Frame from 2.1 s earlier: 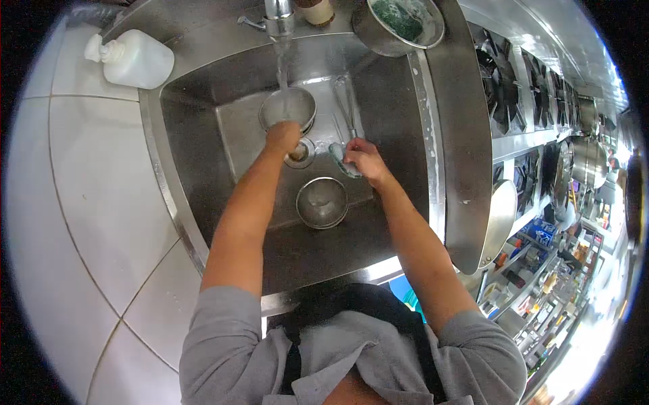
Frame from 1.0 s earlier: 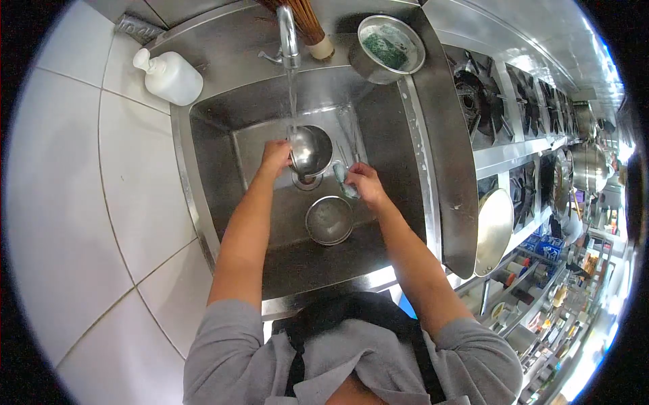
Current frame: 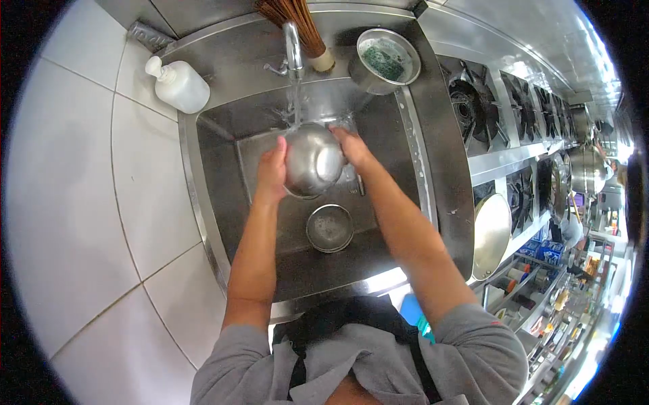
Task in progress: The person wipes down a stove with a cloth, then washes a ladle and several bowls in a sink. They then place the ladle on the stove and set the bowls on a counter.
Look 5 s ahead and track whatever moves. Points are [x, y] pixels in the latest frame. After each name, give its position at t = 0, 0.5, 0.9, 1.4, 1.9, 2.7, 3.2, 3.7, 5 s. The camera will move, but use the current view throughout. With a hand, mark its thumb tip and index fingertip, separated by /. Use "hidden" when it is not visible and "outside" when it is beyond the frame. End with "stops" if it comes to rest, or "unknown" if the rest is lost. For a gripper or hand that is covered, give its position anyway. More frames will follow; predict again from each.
grey-green scouring cloth: [334, 132] [301, 150] [317, 179] [346, 185] [371, 57] [292, 135] [313, 130] [304, 152] [399, 98]
steel bowl: [311, 159] [325, 158] [314, 172] [329, 225] [328, 228] [328, 228] [328, 228] [328, 228] hidden
steel bowl: hidden hidden hidden [311, 156] [307, 152] [296, 146] [305, 169] [315, 164] [327, 228]
left hand: [275, 137]/[293, 147] [291, 154]/[297, 153] [297, 160]/[296, 153] [315, 198]/[309, 194] [311, 175]/[307, 174] [273, 123]/[292, 133] [274, 149]/[290, 159] [296, 178]/[288, 156] [316, 183]/[312, 168]
right hand: [323, 135]/[326, 127] [304, 165]/[309, 154] [322, 182]/[317, 173] [347, 183]/[350, 181] [372, 42]/[372, 37] [296, 138]/[297, 113] [310, 129]/[312, 124] [303, 170]/[302, 155] [419, 101]/[383, 75]

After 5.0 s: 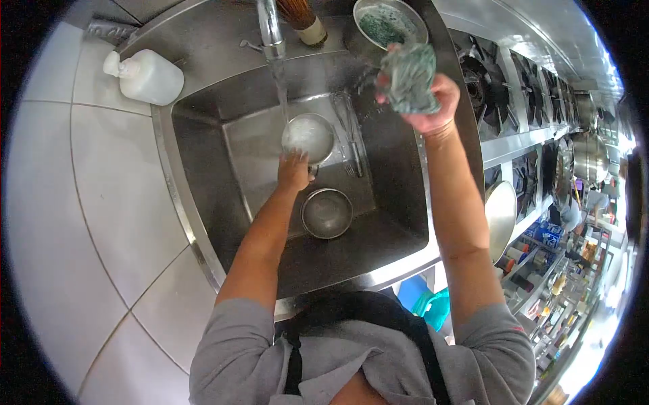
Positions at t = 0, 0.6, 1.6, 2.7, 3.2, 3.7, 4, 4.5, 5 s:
grey-green scouring cloth: [410, 78] [299, 119] [303, 110] [302, 155] [362, 165] [396, 70] [376, 24] [382, 22] [268, 124]
steel bowl: [307, 139] [304, 124] [304, 138] [306, 143] [310, 115] [321, 216] stops
steel bowl: hidden hidden [329, 158] [329, 158] [329, 158] [329, 158] [297, 129] [304, 133] [270, 142]
left hand: [311, 168]/[305, 152] [276, 105]/[293, 116] [277, 135]/[287, 133] [272, 138]/[269, 129] [305, 127]/[321, 109] [319, 168]/[322, 159] [299, 150]/[296, 143] [307, 112]/[307, 119] [245, 112]/[268, 114]
right hand: [436, 83]/[388, 49] [306, 126]/[312, 104] [301, 138]/[302, 117] [314, 160]/[309, 154] [366, 166]/[367, 160] [402, 76]/[405, 70] [376, 31]/[385, 21] [375, 32]/[388, 12] [286, 128]/[283, 97]

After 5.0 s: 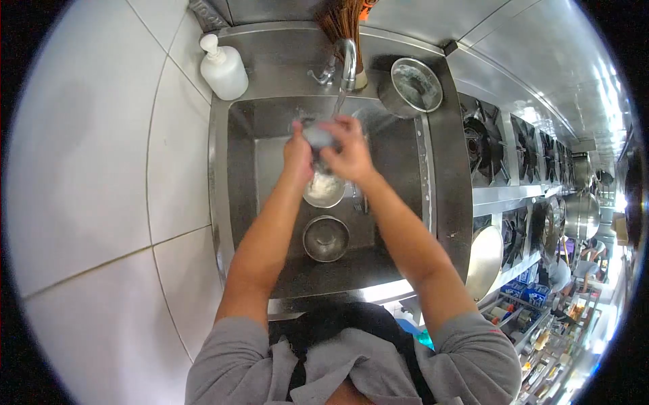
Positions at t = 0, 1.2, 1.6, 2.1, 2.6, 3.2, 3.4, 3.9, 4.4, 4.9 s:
grey-green scouring cloth: [318, 137] [321, 180] [316, 167] [359, 208] [368, 224] [358, 226] [356, 231] [364, 199] [346, 148] [332, 168]
steel bowl: [320, 148] [319, 183] [332, 172] [318, 152] [333, 175] [325, 239] stops
steel bowl: [323, 188] [323, 188] [323, 188] [323, 188] [323, 188] [323, 188] [323, 188] [327, 147] [314, 151] [323, 147]
left hand: [298, 125]/[314, 132] [310, 194]/[304, 164] [313, 183]/[309, 155] [304, 156]/[303, 149] [339, 167]/[336, 159] [305, 207]/[306, 199] [306, 183]/[307, 170] [333, 125]/[330, 131] [282, 135]/[303, 136] [291, 141]/[317, 156]
right hand: [331, 143]/[335, 120] [326, 187]/[323, 176] [325, 175]/[322, 166] [364, 210]/[366, 202] [370, 225]/[370, 220] [361, 227]/[361, 220] [357, 232]/[357, 225] [365, 197]/[368, 189] [345, 158]/[358, 143] [329, 185]/[326, 159]

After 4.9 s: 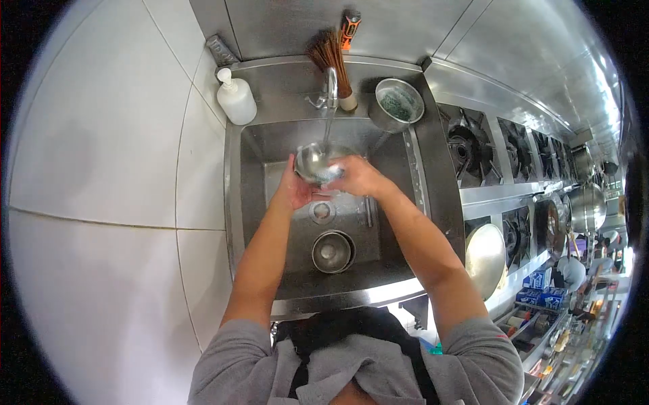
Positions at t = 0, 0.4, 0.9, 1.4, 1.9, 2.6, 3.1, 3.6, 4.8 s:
grey-green scouring cloth: [328, 173] [334, 157] [332, 173] [390, 102] [398, 103] stops
steel bowl: [332, 252] [332, 252] [332, 252] [332, 252] [332, 252] [332, 252] [332, 252] [332, 252] [319, 191]
steel bowl: [322, 163] [335, 172] [332, 158] [326, 159] [312, 141] [325, 150] [301, 140] [319, 146] [369, 235]
left hand: [294, 156]/[317, 169] [314, 168]/[326, 169] [307, 145]/[315, 150] [311, 161]/[315, 160] [306, 157]/[306, 158] [261, 232]/[253, 218] [262, 230]/[252, 217] [260, 231]/[252, 220] [310, 198]/[308, 201]
right hand: [324, 186]/[322, 166] [342, 177]/[339, 170] [339, 181]/[331, 171] [393, 104]/[391, 95] [321, 151]/[333, 123] [339, 169]/[334, 166] [326, 135]/[309, 122] [347, 150]/[334, 130] [389, 229]/[389, 222]

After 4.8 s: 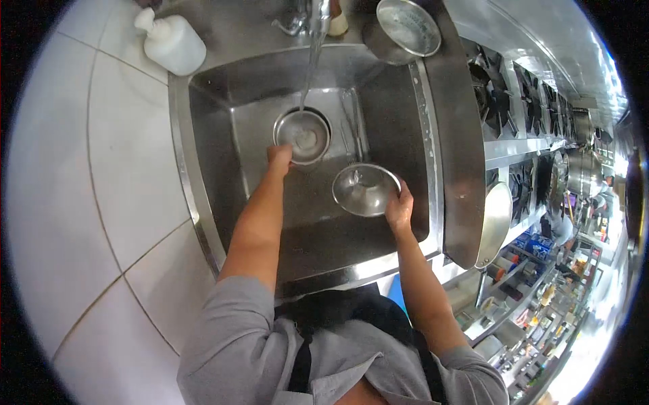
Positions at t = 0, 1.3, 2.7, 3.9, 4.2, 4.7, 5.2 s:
steel bowl: [301, 136] [275, 112] [271, 152] [209, 151] [248, 198] [271, 228] [275, 237]
steel bowl: [366, 189] [332, 130] [319, 199] stops
steel bowl: [305, 139] [308, 117] [263, 77] [314, 84] [275, 119] [321, 197] [290, 168]
left hand: [290, 145]/[289, 148] [255, 101]/[245, 92] [254, 144]/[267, 138] [208, 141]/[217, 128] [250, 205]/[236, 198] [253, 229]/[242, 220] [258, 237]/[250, 228]
right hand: [393, 187]/[392, 177] [356, 109]/[355, 100] [298, 74]/[281, 51] [313, 67]/[293, 70] [279, 87]/[269, 78] [317, 177]/[311, 169] [297, 153]/[296, 146]

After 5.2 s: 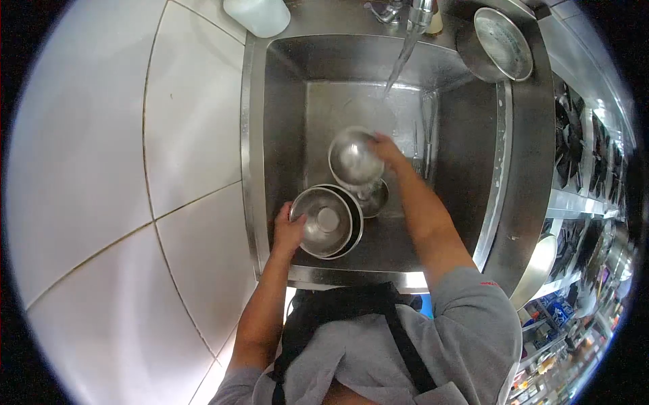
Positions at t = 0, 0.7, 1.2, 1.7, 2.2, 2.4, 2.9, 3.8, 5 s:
steel bowl: hidden hidden hidden hidden hidden hidden hidden [351, 128] [316, 163]
steel bowl: hidden hidden hidden hidden [352, 127] [359, 113] [338, 157] [357, 87] [391, 157]
steel bowl: [321, 222] [322, 219] [324, 216] [326, 186] [359, 90] [361, 74] [371, 81] hidden [375, 111]
steel bowl: [373, 199] [362, 161] [365, 97] [367, 133] [367, 133] [367, 133] [367, 133] hidden hidden
steel bowl: [356, 157] [368, 113] [368, 113] hidden hidden hidden hidden hidden hidden
left hand: [305, 216]/[300, 205] [304, 213]/[299, 203] [303, 211]/[296, 198] [306, 198]/[301, 182] [332, 114]/[335, 109] [341, 123]/[337, 106] [322, 174]/[317, 159] [337, 129]/[331, 115] [301, 187]/[291, 165]
right hand: [366, 143]/[366, 136] [375, 157]/[376, 150] [418, 91]/[398, 58] [369, 140]/[377, 134] [381, 71]/[374, 54] [384, 70]/[363, 50] [408, 79]/[405, 65] [388, 65]/[385, 49] [414, 163]/[420, 147]

